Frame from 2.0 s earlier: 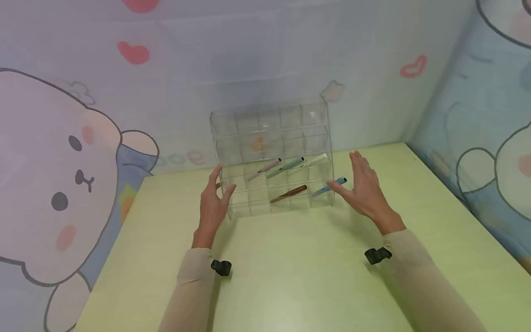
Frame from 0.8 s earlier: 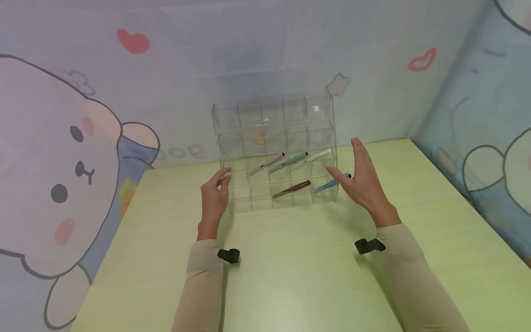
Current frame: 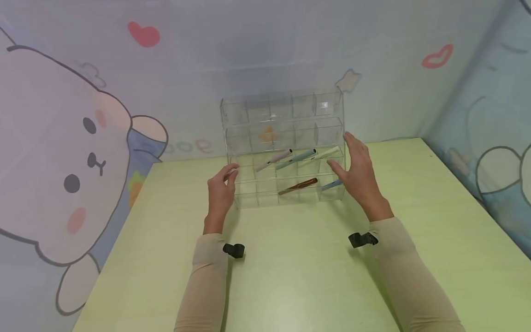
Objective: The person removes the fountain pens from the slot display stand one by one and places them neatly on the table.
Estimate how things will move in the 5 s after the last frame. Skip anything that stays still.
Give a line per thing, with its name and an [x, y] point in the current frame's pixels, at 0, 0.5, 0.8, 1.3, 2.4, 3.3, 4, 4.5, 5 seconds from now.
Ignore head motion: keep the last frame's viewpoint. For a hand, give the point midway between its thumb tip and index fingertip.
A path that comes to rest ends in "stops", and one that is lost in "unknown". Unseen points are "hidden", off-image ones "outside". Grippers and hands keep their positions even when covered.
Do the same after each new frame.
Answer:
pale green fountain pen: [321, 155] [321, 155] [321, 155] [321, 155] [343, 144] [349, 146] [339, 157] [330, 168] [320, 188]
right hand: [330, 149] [325, 152] [325, 153] [327, 149] [349, 136] [354, 134] [341, 138] [333, 146] [317, 163]

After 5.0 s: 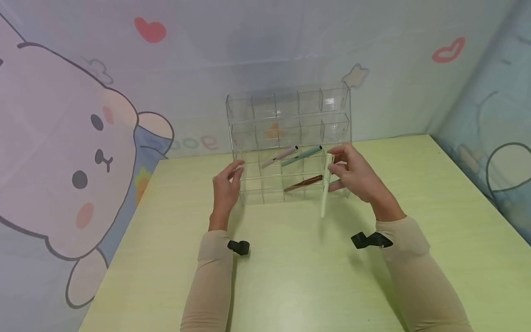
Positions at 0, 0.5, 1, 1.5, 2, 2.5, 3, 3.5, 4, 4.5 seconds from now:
pale green fountain pen: [326, 185] [321, 210] [308, 224] [300, 233] [300, 237] [296, 241] stops
right hand: [324, 160] [311, 182] [297, 198] [291, 206] [291, 211] [289, 212] [287, 214] [285, 216] [284, 216] [286, 211]

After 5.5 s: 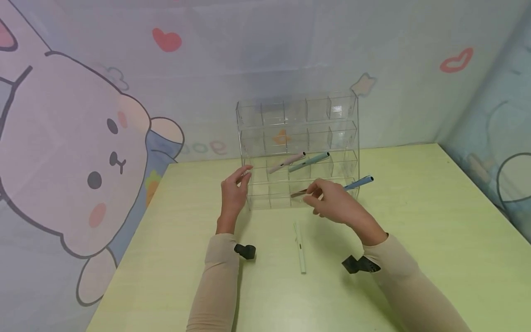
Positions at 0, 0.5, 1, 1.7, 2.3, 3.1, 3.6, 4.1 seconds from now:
teal fountain pen: [309, 162] [309, 162] [309, 162] [309, 162] [308, 163] [309, 161] [312, 157] [319, 154]
right hand: [302, 196] [315, 179] [322, 165] [316, 156] [312, 157] [312, 156] [315, 153] [324, 146]

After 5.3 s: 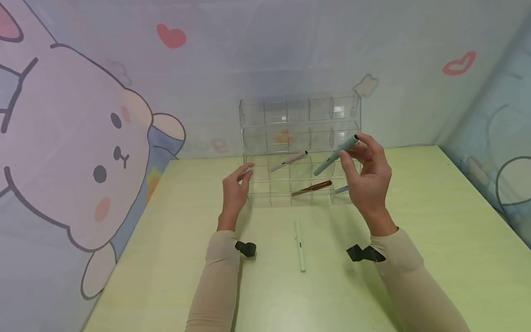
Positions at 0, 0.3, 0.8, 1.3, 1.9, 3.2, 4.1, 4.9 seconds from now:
teal fountain pen: [336, 155] [341, 155] [347, 159] [344, 175] [339, 198] [328, 223] [317, 236] [311, 242]
right hand: [342, 147] [346, 144] [349, 142] [345, 152] [333, 172] [314, 199] [306, 210] [301, 218]

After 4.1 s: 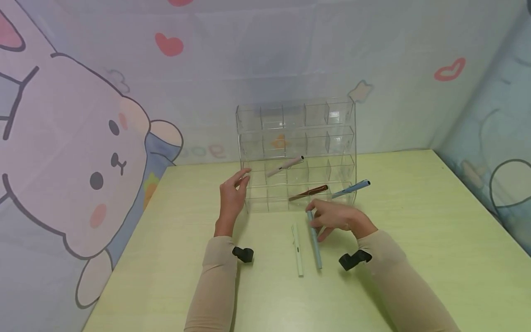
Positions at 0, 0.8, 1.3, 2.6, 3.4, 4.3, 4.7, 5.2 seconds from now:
teal fountain pen: [314, 240] [309, 246] stops
right hand: [304, 214] [299, 222] [296, 226] [298, 223] [298, 223] [300, 222] [300, 224] [303, 211]

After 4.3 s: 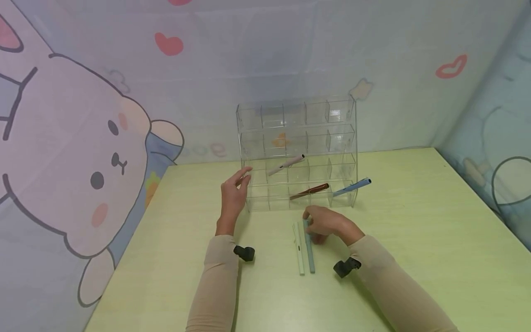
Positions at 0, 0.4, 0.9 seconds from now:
right hand: [301, 221] [301, 223] [304, 210]

